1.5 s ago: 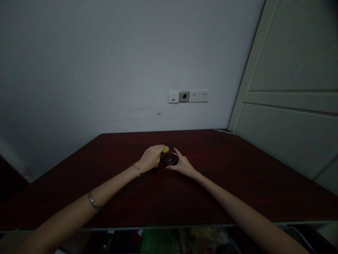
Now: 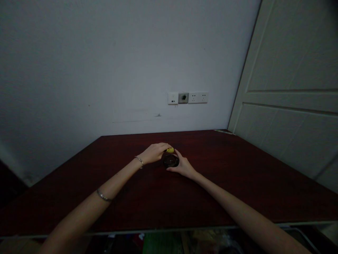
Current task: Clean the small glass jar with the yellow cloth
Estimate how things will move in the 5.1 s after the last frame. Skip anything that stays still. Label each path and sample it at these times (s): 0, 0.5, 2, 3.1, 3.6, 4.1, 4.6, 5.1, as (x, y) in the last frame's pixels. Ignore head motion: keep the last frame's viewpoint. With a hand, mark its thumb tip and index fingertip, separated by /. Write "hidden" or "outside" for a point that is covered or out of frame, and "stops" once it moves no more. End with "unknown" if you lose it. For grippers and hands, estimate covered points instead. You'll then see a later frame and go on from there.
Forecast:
yellow cloth: (170, 150) (169, 156) (175, 150) (171, 156) (174, 157) (175, 159) (168, 162) (174, 160)
left hand: (166, 152)/(172, 149) (165, 158)/(171, 155) (173, 145)/(174, 138) (170, 171)/(172, 152) (170, 171)/(168, 150) (171, 170)/(168, 150) (170, 168)/(167, 151) (171, 171)/(172, 152)
right hand: (168, 170)/(174, 147) (168, 170)/(174, 148) (175, 149)/(175, 142) (178, 156)/(165, 154) (182, 163)/(172, 157) (177, 165)/(175, 159) (170, 166)/(168, 161) (175, 158)/(166, 155)

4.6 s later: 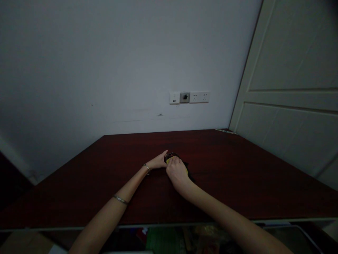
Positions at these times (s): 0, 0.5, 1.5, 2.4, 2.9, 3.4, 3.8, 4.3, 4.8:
yellow cloth: (170, 160) (176, 159) hidden (183, 166) (185, 155) (187, 159) (180, 158) (181, 156) (181, 155)
right hand: (172, 165)/(170, 160) (176, 157)/(168, 154) unknown

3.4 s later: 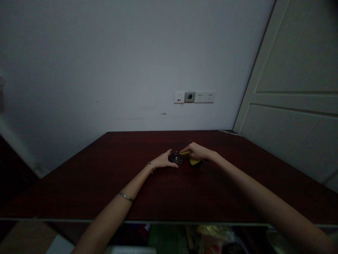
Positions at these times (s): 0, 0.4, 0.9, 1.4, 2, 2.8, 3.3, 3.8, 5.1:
small glass jar: (176, 158) (175, 158) (175, 158) (175, 157) (175, 157) (178, 157) (178, 156) (173, 148) (174, 148)
yellow cloth: (191, 158) (185, 157) (185, 155) (185, 154) (187, 145) (188, 146) (188, 147) (188, 144) (181, 143)
left hand: (177, 168)/(173, 149) (177, 167)/(177, 150) (177, 167)/(176, 150) (176, 167)/(176, 150) (178, 167)/(173, 148) (185, 169)/(175, 152) (184, 166)/(177, 155) (180, 155)/(173, 141) (180, 156)/(176, 142)
right hand: (191, 154)/(181, 154) (180, 153)/(171, 152) (176, 157)/(172, 155) (183, 149)/(175, 150) (188, 145)/(187, 139) (188, 144)/(187, 141) (188, 144)/(188, 141) (188, 143)/(187, 139) (176, 140)/(173, 136)

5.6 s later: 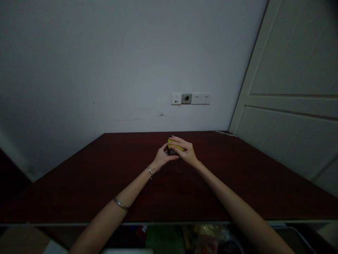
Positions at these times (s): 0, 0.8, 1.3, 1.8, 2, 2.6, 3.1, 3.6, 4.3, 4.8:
right hand: (173, 147)/(169, 144) (173, 145)/(170, 141) (173, 148)/(170, 143) (176, 144)/(173, 140) (174, 146)/(171, 142) (178, 143)/(176, 139) (176, 145)/(174, 141) (177, 144)/(175, 139) (175, 150)/(172, 144) (175, 149)/(172, 143)

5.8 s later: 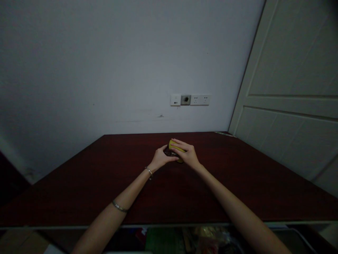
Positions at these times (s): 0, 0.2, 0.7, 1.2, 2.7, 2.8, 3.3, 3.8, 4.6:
right hand: (174, 150)/(171, 144) (171, 156)/(167, 152) (172, 154)/(169, 149) (178, 145)/(175, 138) (172, 149)/(174, 140) (172, 149)/(174, 140) (178, 144)/(175, 138) stops

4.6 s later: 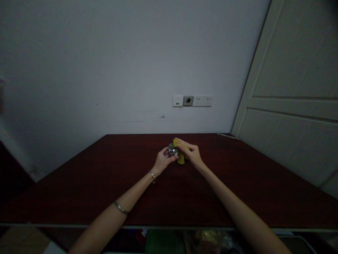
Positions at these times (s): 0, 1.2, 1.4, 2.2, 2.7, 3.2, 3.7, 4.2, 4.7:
right hand: (179, 146)/(176, 142) (179, 146)/(176, 142) (177, 150)/(174, 146) (177, 148)/(175, 144) (178, 146)/(175, 143) (178, 147)/(175, 144) (177, 149)/(174, 145) (178, 151)/(175, 147) (179, 152)/(176, 149)

